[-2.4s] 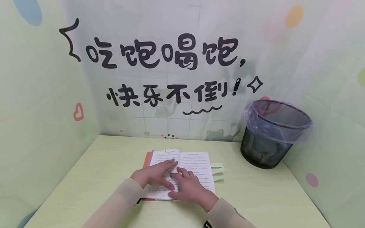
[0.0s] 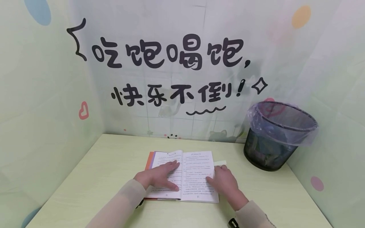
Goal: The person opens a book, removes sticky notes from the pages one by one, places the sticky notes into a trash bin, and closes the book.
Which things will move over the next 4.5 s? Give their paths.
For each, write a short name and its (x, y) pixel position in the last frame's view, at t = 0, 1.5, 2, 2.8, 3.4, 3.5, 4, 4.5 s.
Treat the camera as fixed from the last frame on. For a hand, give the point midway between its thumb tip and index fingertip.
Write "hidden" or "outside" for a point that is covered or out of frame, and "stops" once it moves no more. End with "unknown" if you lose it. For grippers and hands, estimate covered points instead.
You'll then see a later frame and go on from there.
right hand: (207, 174) (196, 159) (202, 161) (204, 168) (203, 160) (203, 159) (197, 160) (184, 168)

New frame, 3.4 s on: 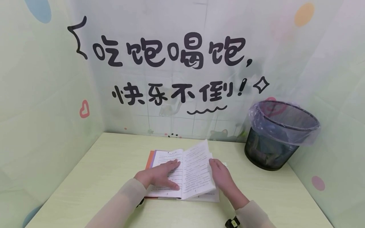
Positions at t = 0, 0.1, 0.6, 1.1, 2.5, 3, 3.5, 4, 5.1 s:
right hand: (203, 159) (204, 158) (197, 159) (185, 168) (170, 176) (170, 176) (173, 175) (203, 173) (204, 173)

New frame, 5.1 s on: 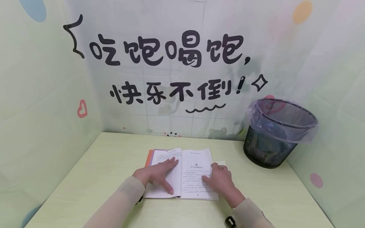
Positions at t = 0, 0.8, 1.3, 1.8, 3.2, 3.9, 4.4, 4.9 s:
right hand: (203, 171) (201, 173) (199, 159) (190, 162) (168, 179) (168, 180) (182, 171) (198, 167)

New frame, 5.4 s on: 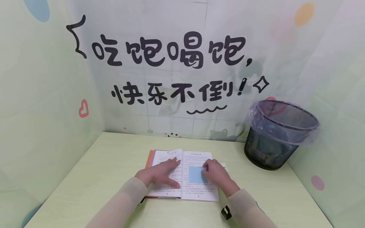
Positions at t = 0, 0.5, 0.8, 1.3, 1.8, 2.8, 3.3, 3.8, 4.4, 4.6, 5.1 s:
blue square sticky note: (198, 175) (198, 175) (198, 175) (205, 163) (246, 121) hidden hidden hidden hidden hidden hidden
right hand: (199, 170) (201, 171) (203, 173) (212, 162) (253, 122) (289, 115) (246, 126) (218, 150) (211, 165) stops

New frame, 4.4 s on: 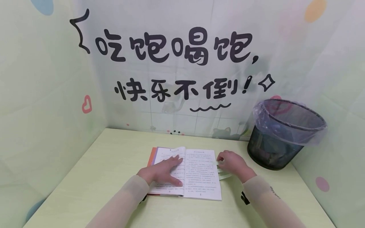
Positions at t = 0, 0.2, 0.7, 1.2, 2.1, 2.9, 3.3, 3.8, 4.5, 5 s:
pale green sticky strip: (220, 163) (219, 163) (220, 162) (221, 159) (261, 112) hidden hidden hidden hidden hidden
right hand: (214, 164) (214, 164) (215, 163) (217, 159) (260, 114) (292, 114) (256, 123) (218, 156) (212, 166) (210, 162)

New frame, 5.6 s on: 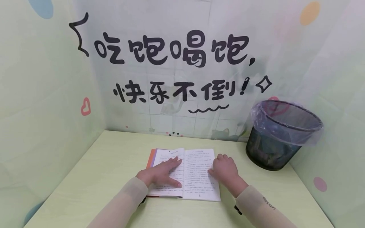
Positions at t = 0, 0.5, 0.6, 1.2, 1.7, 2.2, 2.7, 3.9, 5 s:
right hand: (209, 169) (204, 158) (203, 156) (196, 162) (187, 166) (174, 176) (171, 179) (172, 179) (207, 166)

